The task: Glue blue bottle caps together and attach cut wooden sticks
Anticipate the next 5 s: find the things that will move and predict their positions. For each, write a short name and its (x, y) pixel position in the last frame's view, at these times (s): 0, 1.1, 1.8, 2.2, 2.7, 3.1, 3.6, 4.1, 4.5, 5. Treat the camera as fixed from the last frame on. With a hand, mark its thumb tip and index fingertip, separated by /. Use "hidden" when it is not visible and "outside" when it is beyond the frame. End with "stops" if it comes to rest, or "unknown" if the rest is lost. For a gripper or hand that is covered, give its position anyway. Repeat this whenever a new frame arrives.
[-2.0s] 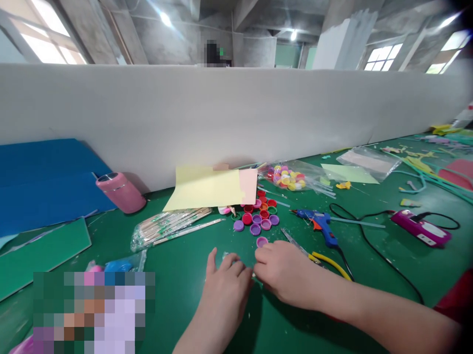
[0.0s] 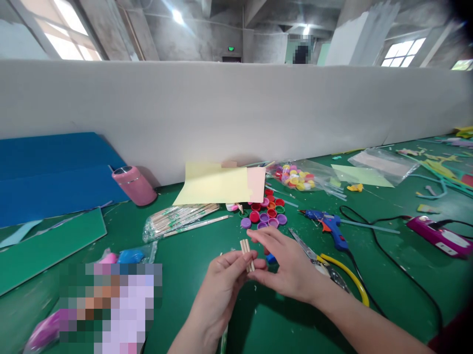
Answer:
short wooden stick: (245, 255) (259, 261) (261, 265) (262, 267) (263, 270) (251, 262) (251, 261) (256, 259) (258, 259) (261, 271)
short wooden stick: (248, 255) (262, 260) (264, 264) (265, 267) (265, 270) (254, 262) (254, 261) (259, 258) (260, 258) (264, 272)
short wooden stick: (250, 254) (264, 260) (266, 264) (267, 266) (267, 270) (257, 262) (256, 260) (261, 258) (262, 258) (266, 274)
left hand: (254, 253)/(260, 257) (269, 268)/(277, 280) (272, 271)/(279, 278) (272, 271)/(279, 284) (274, 272)/(282, 285) (260, 258)/(265, 261) (260, 255)/(265, 260) (270, 263)/(275, 272) stops
right hand: (253, 274)/(245, 234) (257, 266)/(255, 268) (258, 268)/(257, 274) (262, 252)/(260, 276) (259, 258)/(250, 256) (262, 249)/(253, 243) (255, 287)/(248, 242) (256, 261)/(250, 261) (255, 261)/(252, 262) (254, 253)/(255, 258)

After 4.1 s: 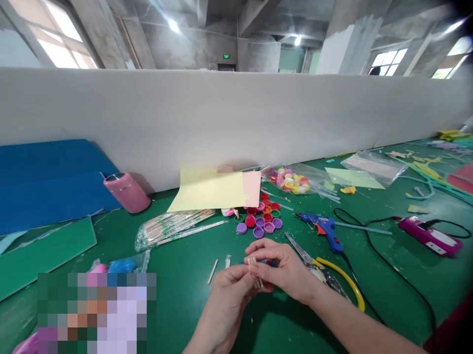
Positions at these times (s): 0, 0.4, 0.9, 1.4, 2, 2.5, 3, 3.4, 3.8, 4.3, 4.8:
short wooden stick: (251, 265) (252, 265) (256, 278) (255, 269) (252, 268) (251, 260) (251, 261) (252, 260) (243, 259) (225, 271) (214, 281)
short wooden stick: (253, 265) (255, 264) (259, 279) (257, 269) (255, 268) (253, 257) (254, 258) (255, 259) (264, 266) (251, 296) (249, 301)
short wooden stick: (256, 265) (257, 264) (261, 280) (259, 270) (257, 268) (255, 256) (257, 257) (257, 258) (266, 266) (253, 295) (248, 302)
left hand: (265, 270)/(270, 278) (266, 269)/(270, 277) (265, 269)/(268, 278) (258, 262)/(268, 274) (260, 265)/(268, 275) (262, 267)/(269, 276) (265, 268)/(272, 278) (263, 267)/(269, 273) (250, 261)/(256, 265) (229, 275)/(235, 271) (223, 281)/(226, 279)
right hand: (251, 267)/(245, 268) (250, 267)/(247, 268) (248, 259)/(251, 265) (249, 253)/(249, 254) (247, 252)/(246, 253) (249, 257)/(249, 263) (250, 257)/(250, 266) (251, 256)/(252, 267) (262, 254)/(257, 261) (248, 304)/(249, 310) (247, 306)/(244, 305)

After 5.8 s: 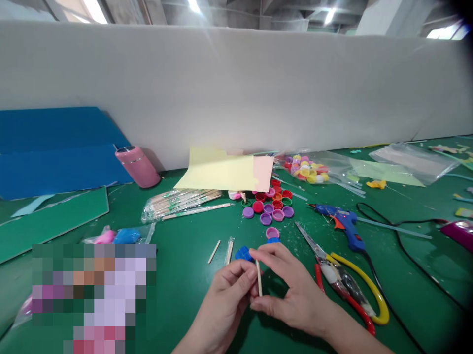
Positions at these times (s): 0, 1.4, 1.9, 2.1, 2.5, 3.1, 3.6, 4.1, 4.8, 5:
short wooden stick: (259, 278) (251, 273) (252, 273) (253, 274) (254, 277) (254, 279) (254, 278) (255, 279) (248, 269) (247, 268)
toy model of pink and white caps and sticks: (240, 196) (240, 196) (240, 196) (240, 196) (240, 196) (240, 186) (237, 194) stops
left hand: (259, 268)/(258, 283) (252, 268)/(251, 280) (253, 270)/(250, 280) (254, 270)/(250, 281) (257, 273)/(253, 284) (257, 273)/(253, 284) (258, 274)/(253, 283) (257, 273)/(255, 284) (249, 264)/(246, 274) (247, 264)/(245, 273)
right hand: (255, 306)/(248, 255) (271, 290)/(264, 243) (338, 228)/(339, 221) (307, 218)/(297, 213) (251, 209)/(246, 204) (244, 189)/(244, 184) (233, 185)/(233, 181) (234, 178)/(234, 174) (344, 233)/(350, 224) (344, 232)/(349, 226)

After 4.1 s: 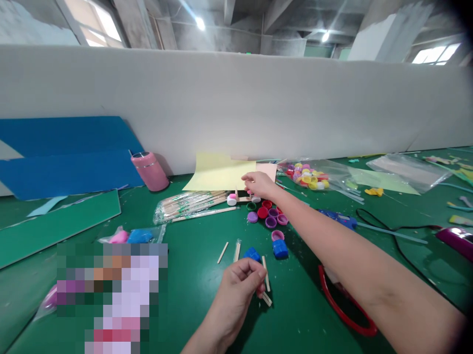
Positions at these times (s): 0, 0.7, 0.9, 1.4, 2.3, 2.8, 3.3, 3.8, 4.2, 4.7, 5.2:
short wooden stick: (266, 273) (260, 264) (258, 263) (256, 261) (255, 260) (249, 254) (254, 259) stops
blue hot glue gun: (343, 220) (346, 224) (345, 224) (378, 208) (316, 210) (305, 235) (306, 236) (305, 238) stops
left hand: (268, 268)/(266, 278) (260, 260)/(258, 269) (259, 259)/(257, 268) (257, 257)/(255, 265) (255, 255)/(254, 264) (248, 250)/(247, 262) (253, 256)/(251, 266) stops
right hand: (242, 183)/(242, 180) (346, 236)/(351, 229) (346, 236)/(351, 230) (368, 225)/(369, 224) (319, 226)/(318, 232) (315, 256)/(311, 259) (314, 258)/(308, 260) (314, 259)/(305, 257) (314, 259)/(307, 259) (315, 259)/(309, 262) (314, 261)/(307, 264)

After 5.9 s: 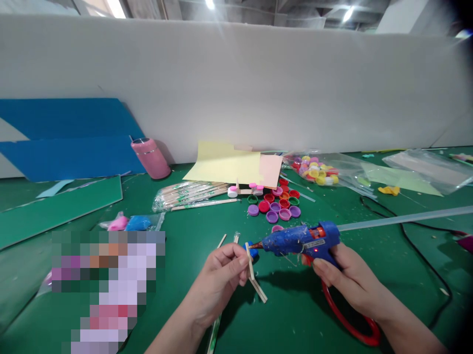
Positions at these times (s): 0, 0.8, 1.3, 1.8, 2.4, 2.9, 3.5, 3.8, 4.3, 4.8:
short wooden stick: (250, 261) (249, 259) (247, 257) (245, 255) (244, 254) stops
blue hot glue gun: (307, 241) (306, 243) (305, 244) (305, 245) (305, 246) (305, 248) (305, 251) (305, 251) (306, 244) (347, 215)
left hand: (250, 255)/(247, 266) (249, 254)/(245, 265) (247, 252)/(243, 262) (246, 252)/(242, 261) stops
right hand: (315, 262)/(307, 264) (315, 263)/(306, 266) (315, 264)/(307, 266) (314, 266)/(308, 269) (314, 265)/(307, 269) (314, 267)/(308, 270) (316, 270)/(312, 275) (315, 270)/(315, 275) (318, 260)/(311, 267) (352, 234)/(348, 229)

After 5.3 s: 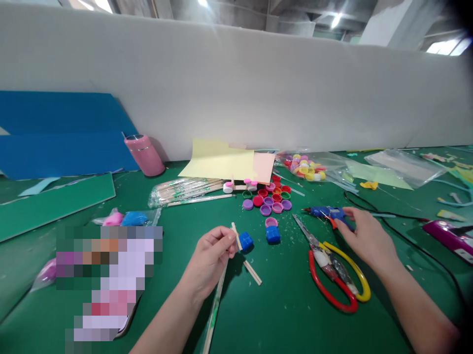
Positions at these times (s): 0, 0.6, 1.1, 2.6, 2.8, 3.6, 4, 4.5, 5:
short wooden stick: (237, 237) (237, 238) (239, 238) (252, 252) stops
short wooden stick: (253, 271) (246, 264) (248, 263) (256, 251) stops
left hand: (237, 234)/(234, 240) (238, 235)/(235, 243) (240, 235)/(238, 243) (253, 247)/(253, 260) (254, 247)/(253, 260) (256, 247)/(253, 262) (254, 248)/(254, 260) stops
right hand: (335, 220)/(339, 213) (253, 269)/(255, 273) (256, 263)/(255, 266) (255, 251)/(256, 249) (255, 251)/(257, 249) (255, 250)/(256, 249) (255, 251)/(255, 249) (254, 250)/(256, 249) (255, 246)/(254, 246)

